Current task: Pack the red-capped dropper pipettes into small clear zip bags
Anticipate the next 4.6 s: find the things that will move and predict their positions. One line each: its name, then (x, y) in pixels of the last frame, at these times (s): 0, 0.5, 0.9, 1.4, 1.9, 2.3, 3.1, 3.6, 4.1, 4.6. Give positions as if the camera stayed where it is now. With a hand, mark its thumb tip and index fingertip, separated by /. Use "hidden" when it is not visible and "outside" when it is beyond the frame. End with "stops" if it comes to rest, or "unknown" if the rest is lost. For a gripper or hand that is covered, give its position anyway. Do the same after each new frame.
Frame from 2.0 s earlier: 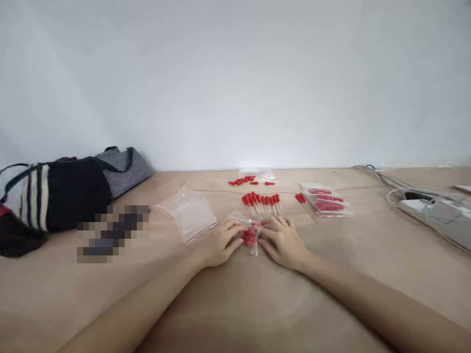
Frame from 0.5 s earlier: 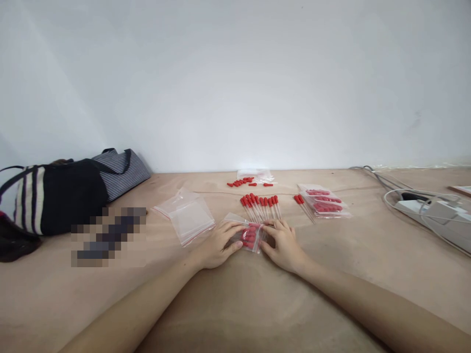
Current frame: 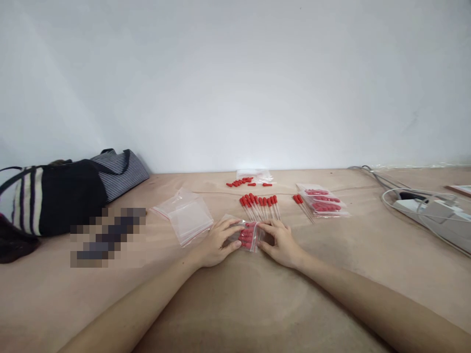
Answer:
clear zip bag of red-capped pipettes: (242, 233) (241, 236) (245, 240) (247, 239) (249, 241) (248, 239) (244, 233) (241, 229) stops
left hand: (241, 243)/(248, 230) (217, 228)/(227, 217) (224, 223)/(227, 224) (234, 234)/(233, 224) (228, 236)/(242, 235) (261, 288)/(255, 271) (232, 251)/(241, 249) (237, 245)/(239, 248) (233, 244)/(234, 248) (231, 241)/(234, 245)
right hand: (260, 241)/(253, 228) (266, 235)/(256, 234) (269, 235)/(262, 234) (267, 233)/(260, 235) (271, 248)/(268, 241) (269, 262)/(258, 244) (264, 260)/(256, 248) (264, 241)/(261, 241) stops

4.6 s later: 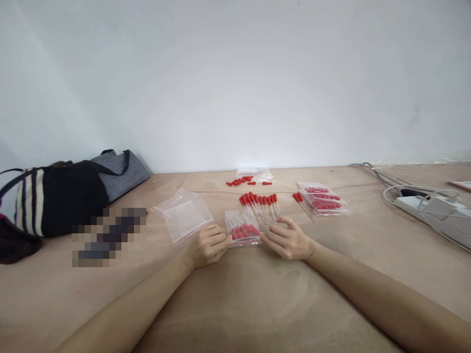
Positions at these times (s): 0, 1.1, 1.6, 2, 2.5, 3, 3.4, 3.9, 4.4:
clear zip bag of red-capped pipettes: (242, 227) (243, 226) (241, 225) (241, 225) (242, 225) (233, 226) (218, 208) stops
clear zip bag: (188, 219) (188, 219) (188, 219) (188, 219) (188, 219) (188, 219) (188, 219) (172, 220) (222, 249)
left hand: (231, 240)/(234, 244) (243, 240)/(240, 246) (245, 239)/(244, 242) (233, 240)/(238, 242) (241, 256)/(244, 224) (243, 244)/(239, 227) (224, 219)/(226, 213) (188, 226)/(186, 231) (222, 247)/(221, 257)
right hand: (266, 239)/(262, 241) (259, 240)/(257, 242) (254, 240)/(255, 243) (263, 235)/(262, 239) (267, 231)/(262, 236) (257, 254)/(246, 239) (273, 217)/(270, 218) (272, 218)/(271, 220) (273, 223)/(269, 223)

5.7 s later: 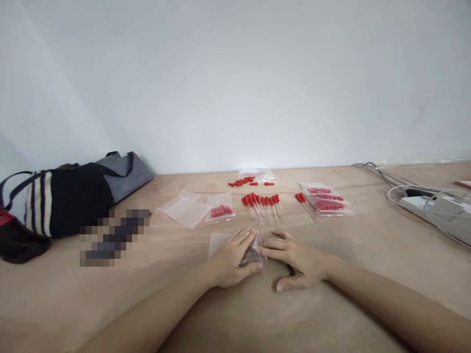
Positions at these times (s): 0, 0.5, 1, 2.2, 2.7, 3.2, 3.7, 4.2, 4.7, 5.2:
clear zip bag: (238, 250) (239, 248) (244, 245) (244, 246) (245, 246) (249, 246) stops
red-capped dropper pipette: (303, 205) (303, 205) (303, 205) (291, 225) (265, 246) (252, 257) stops
red-capped dropper pipette: (306, 204) (306, 204) (306, 204) (306, 204) (306, 204) (306, 204) (303, 200) (299, 196) (294, 229) (268, 241)
left hand: (263, 270)/(257, 233) (263, 273)/(257, 231) (257, 261)/(255, 227) (259, 259)/(257, 229) (259, 260)/(258, 231) (265, 265)/(264, 229) (251, 265)/(251, 238) stops
right hand: (280, 297)/(254, 250) (272, 297)/(249, 264) (273, 247)/(265, 231) (291, 216)/(297, 203) (275, 242)/(271, 236) (266, 255)/(272, 247) (304, 202)/(299, 197) (300, 199)/(296, 190) (300, 216)/(301, 211) (277, 241)/(281, 238)

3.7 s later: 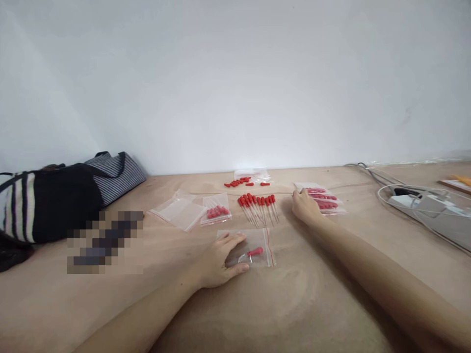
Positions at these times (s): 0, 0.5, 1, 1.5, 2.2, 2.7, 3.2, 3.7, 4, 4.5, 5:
red-capped dropper pipette: (298, 200) (294, 196) (289, 229) (264, 242) (248, 250) (248, 250) (248, 250) (248, 250) (248, 250) hidden hidden
red-capped dropper pipette: (274, 205) (274, 205) (274, 205) (274, 205) (274, 205) (276, 206) (290, 229) (263, 236) (253, 243) hidden hidden
right hand: (299, 202)/(294, 198) (295, 199)/(292, 190) (295, 216)/(296, 211) (273, 242)/(277, 238) (278, 216)/(279, 218) (270, 198)/(273, 198) (301, 212)/(302, 212) (276, 227)/(280, 228) (267, 239)/(262, 238) (263, 239)/(258, 232) (264, 249)/(261, 250)

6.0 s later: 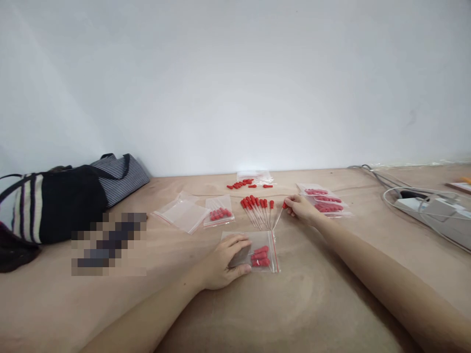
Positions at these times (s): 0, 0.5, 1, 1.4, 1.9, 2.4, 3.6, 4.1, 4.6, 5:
red-capped dropper pipette: (280, 214) (287, 229) (257, 249) hidden hidden hidden hidden hidden hidden hidden
red-capped dropper pipette: (271, 212) (271, 212) (271, 212) (271, 212) (273, 214) (288, 231) (257, 241) (250, 244) hidden hidden
left hand: (249, 269)/(253, 245) (249, 268)/(251, 239) (250, 268)/(251, 236) (249, 268)/(251, 237) (249, 269)/(251, 240) (248, 268)/(250, 235) (250, 269)/(253, 238) (250, 269)/(253, 238) (249, 276)/(252, 237) (250, 279)/(255, 241)
right hand: (282, 199)/(285, 206) (298, 218)/(300, 223) (268, 239)/(265, 241) (277, 213)/(274, 215) (275, 201)/(277, 204) (304, 216)/(307, 219) (270, 233)/(266, 230) (262, 235)/(257, 222) (272, 246)/(273, 241) (270, 242)/(267, 241)

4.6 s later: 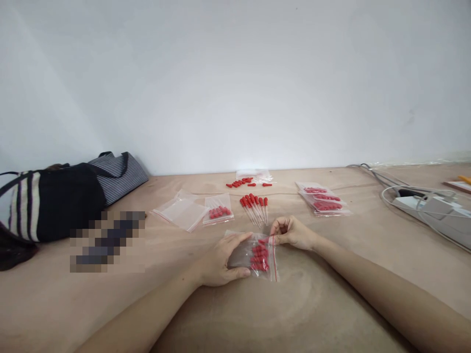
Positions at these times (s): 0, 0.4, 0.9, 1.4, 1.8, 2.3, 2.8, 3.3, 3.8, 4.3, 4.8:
clear zip bag: (252, 255) (252, 254) (251, 257) (252, 258) (253, 248) (245, 242) (245, 239) (245, 232) stops
left hand: (249, 273)/(252, 235) (249, 276)/(254, 238) (251, 279)/(261, 247) (251, 279)/(261, 243) (237, 249)/(246, 235) (250, 275)/(256, 260) (240, 272)/(248, 268) (234, 250)/(239, 250) (231, 248)/(235, 249) (236, 247)/(238, 249) (239, 245)/(243, 249)
right hand: (271, 244)/(273, 239) (269, 239)/(266, 238) (271, 242)/(278, 243) (270, 246)/(264, 247) (271, 252)/(273, 249) (261, 258)/(256, 256) (272, 259)/(268, 261) (268, 251)/(264, 246) (266, 246)/(266, 249) (259, 246)/(260, 247) (251, 246)/(253, 247)

